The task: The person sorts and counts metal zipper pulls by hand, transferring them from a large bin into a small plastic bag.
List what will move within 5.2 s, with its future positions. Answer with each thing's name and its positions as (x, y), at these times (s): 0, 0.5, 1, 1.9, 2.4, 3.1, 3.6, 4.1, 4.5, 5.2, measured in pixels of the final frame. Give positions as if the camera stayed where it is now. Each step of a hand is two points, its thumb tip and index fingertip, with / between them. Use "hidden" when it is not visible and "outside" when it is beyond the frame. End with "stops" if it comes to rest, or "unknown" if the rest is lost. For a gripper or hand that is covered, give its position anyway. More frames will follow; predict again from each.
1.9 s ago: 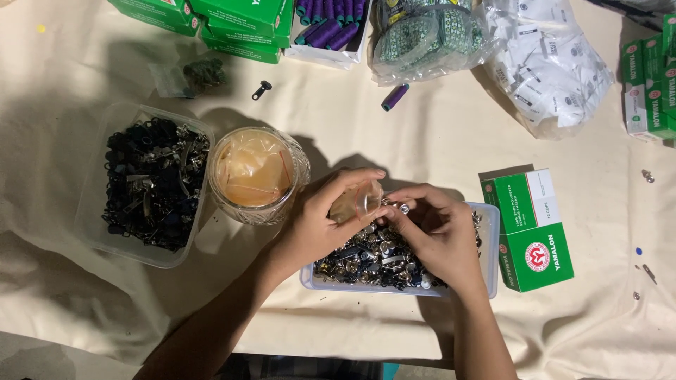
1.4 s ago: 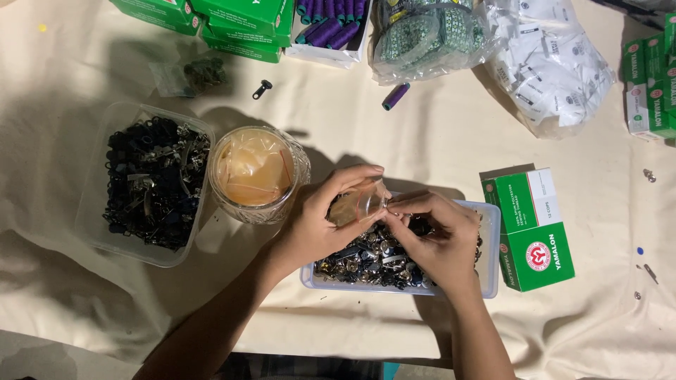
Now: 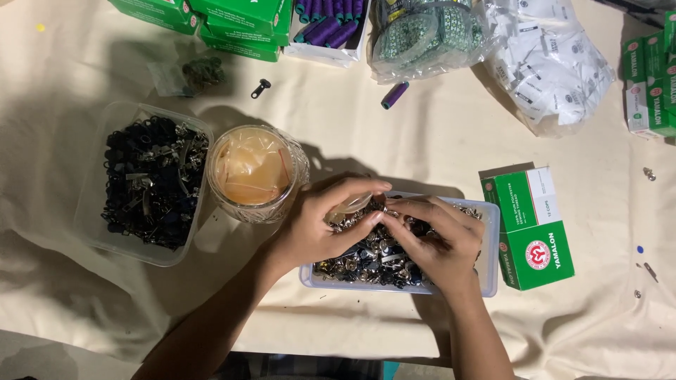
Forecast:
small clear zip bag with red stripe: (349, 205) (347, 210) (344, 203) (362, 194) (365, 214) (357, 200) (341, 201) (356, 195) (374, 211) (363, 188)
small silver metal fastener: (383, 210) (381, 206) (389, 226) (398, 209) hidden hidden hidden hidden hidden hidden
left hand: (378, 218)/(392, 187) (378, 217)/(386, 201) (371, 201)/(384, 191) (368, 209)/(386, 167) (391, 244)/(393, 188) (373, 215)/(373, 166) (358, 219)/(351, 164) (370, 216)/(363, 157) (398, 238)/(400, 188) (356, 203)/(376, 164)
right hand: (382, 211)/(386, 207) (382, 210)/(383, 204) (379, 228)/(380, 208) (403, 207)/(403, 205) (402, 214)/(387, 197) (423, 202)/(421, 188) (386, 225)/(378, 215) (385, 215)/(374, 208) (405, 216)/(412, 210) (390, 216)/(401, 200)

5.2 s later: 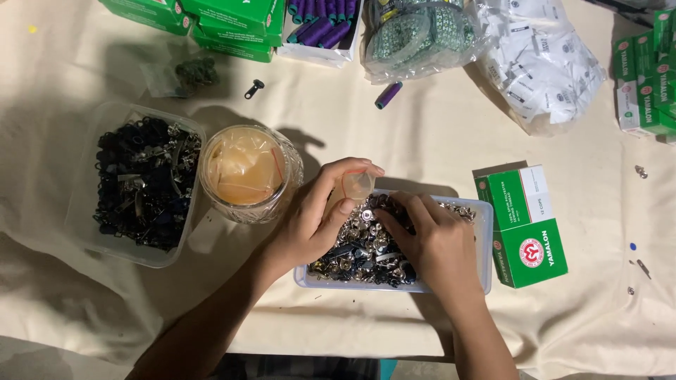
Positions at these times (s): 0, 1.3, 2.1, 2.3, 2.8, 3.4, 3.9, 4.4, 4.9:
small clear zip bag with red stripe: (355, 187) (368, 207) (368, 209) (367, 209) (370, 210) (374, 216) (416, 217) (414, 204) (402, 197)
small silver metal fastener: (367, 214) (402, 205) (399, 212) (398, 212) hidden hidden hidden hidden hidden
left hand: (348, 201)/(368, 163) (389, 233)/(391, 181) (390, 235)/(393, 183) (388, 233)/(392, 185) (389, 237)/(392, 183) (389, 244)/(398, 183) (383, 242)/(391, 173) (376, 222)/(372, 161) (367, 212)/(353, 155)
right hand: (383, 215)/(394, 198) (407, 211)/(412, 204) (398, 214)/(406, 205) (395, 214)/(404, 207) (406, 205)/(406, 201) (399, 220)/(367, 213) (455, 222)/(437, 235) (448, 209)/(442, 228) (408, 214)/(410, 208)

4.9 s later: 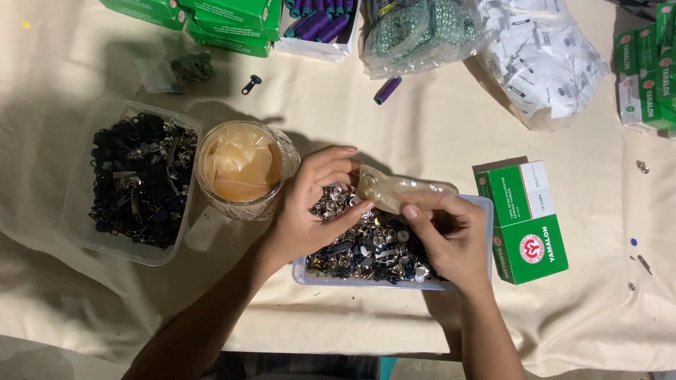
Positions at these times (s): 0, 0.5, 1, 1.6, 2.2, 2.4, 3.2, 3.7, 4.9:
small clear zip bag with red stripe: (401, 193) (402, 194) (404, 199) (402, 204) (392, 210) (389, 210) (388, 213) (388, 206) (386, 204)
left hand: (365, 208)/(351, 150) (368, 202)/(358, 151) (367, 207)/(376, 173) (369, 207)/(378, 188) (367, 212)/(364, 207) (369, 214)/(369, 207) (367, 215)/(369, 211) (377, 217)/(393, 191) (379, 228)/(391, 186)
right hand: (407, 211)/(409, 204) (402, 204)/(385, 197) (386, 212)/(386, 203) (418, 216)/(388, 208) (418, 215)/(381, 228) (391, 217)/(381, 224) (385, 221)/(377, 221) (388, 216)/(383, 211) (413, 199)/(412, 197)

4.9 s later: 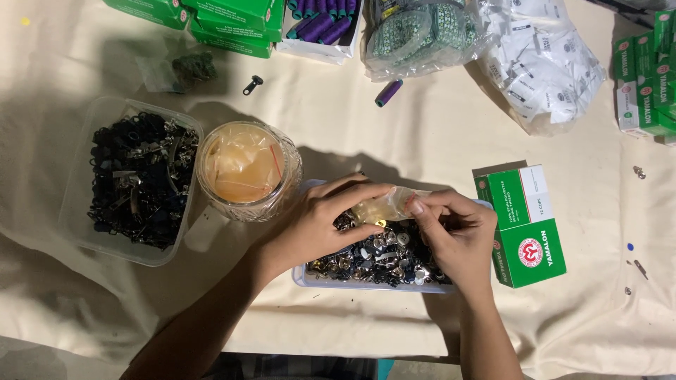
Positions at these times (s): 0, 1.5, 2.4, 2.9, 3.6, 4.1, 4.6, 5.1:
small clear zip bag with red stripe: (388, 206) (409, 192) (405, 202) (402, 202) (393, 215) (390, 210) (381, 209) (359, 193)
left hand: (381, 230)/(392, 188) (372, 212)/(378, 163) (371, 206)/(379, 166) (370, 209)/(385, 168) (372, 220)/(367, 215) (363, 221)/(396, 184) (382, 231)/(392, 204) (352, 206)/(365, 181)
right hand: (414, 201)/(413, 199) (438, 192)/(426, 188) (431, 215)/(420, 243) (382, 226)/(387, 215) (386, 234)/(396, 235) (384, 231)/(393, 239) (400, 228)/(387, 226) (405, 242)/(402, 228)

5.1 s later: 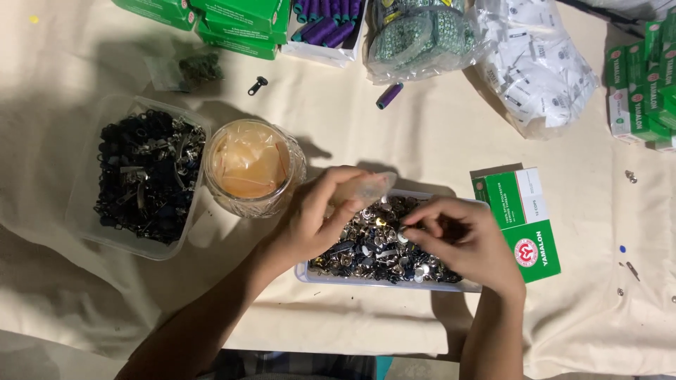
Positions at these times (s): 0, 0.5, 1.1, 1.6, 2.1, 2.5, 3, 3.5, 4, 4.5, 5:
small clear zip bag with red stripe: (364, 189) (339, 186) (329, 190) (323, 202) (305, 205) (308, 201) (309, 199) (311, 198) (322, 191) (352, 201) (355, 209)
left hand: (358, 202)/(371, 177) (326, 207)/(358, 145) (318, 214)/(351, 162) (317, 236)/(333, 162) (288, 245)/(315, 168) (292, 235)/(317, 161) (291, 232)/(319, 161) (294, 233)/(321, 160) (315, 222)/(334, 156) (375, 246)/(373, 170) (377, 221)/(380, 203)
right hand: (407, 238)/(405, 225) (396, 221)/(385, 208) (376, 217)/(366, 215) (369, 211)/(363, 206) (346, 217)/(335, 209) (344, 214)/(340, 212) (349, 203)/(347, 203) (364, 222)/(359, 223) (342, 222)/(334, 218) (383, 208)/(387, 197) (384, 216)/(384, 210)

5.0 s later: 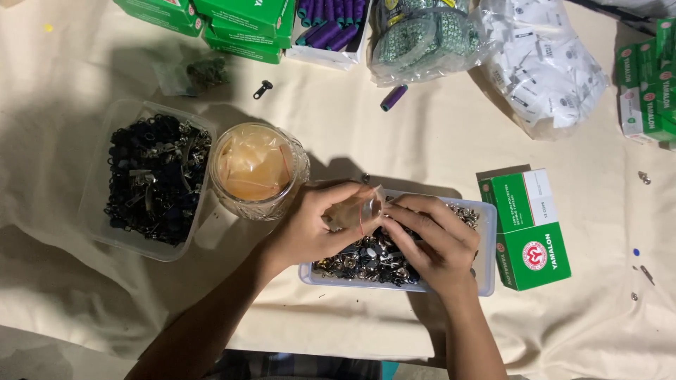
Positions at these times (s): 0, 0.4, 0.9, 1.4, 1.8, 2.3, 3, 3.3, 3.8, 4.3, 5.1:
small clear zip bag with red stripe: (356, 212) (358, 212) (359, 215) (364, 221) (366, 223) (332, 215) (320, 201) (322, 200) (343, 211) (344, 212) (331, 193)
small silver metal fastener: (381, 213) (383, 212) (399, 210) (384, 223) (387, 222) hidden hidden hidden hidden hidden hidden
left hand: (378, 225)/(381, 206) (376, 218)/(379, 203) (381, 241)/(389, 189) (387, 251)/(392, 203) (387, 254)/(383, 201) (317, 247)/(361, 181) (317, 224)/(342, 161) (317, 227)/(341, 161) (372, 221)/(378, 187) (373, 216)/(373, 199) (341, 219)/(349, 154)
right hand: (385, 219)/(385, 213) (386, 214)/(386, 209) (400, 213)/(409, 205) (392, 225)/(390, 217) (407, 225)/(400, 216) (380, 226)/(373, 218) (352, 232)/(355, 224) (337, 233)/(340, 229) (380, 221)/(391, 212) (397, 218)/(402, 213) (365, 216)/(357, 214)

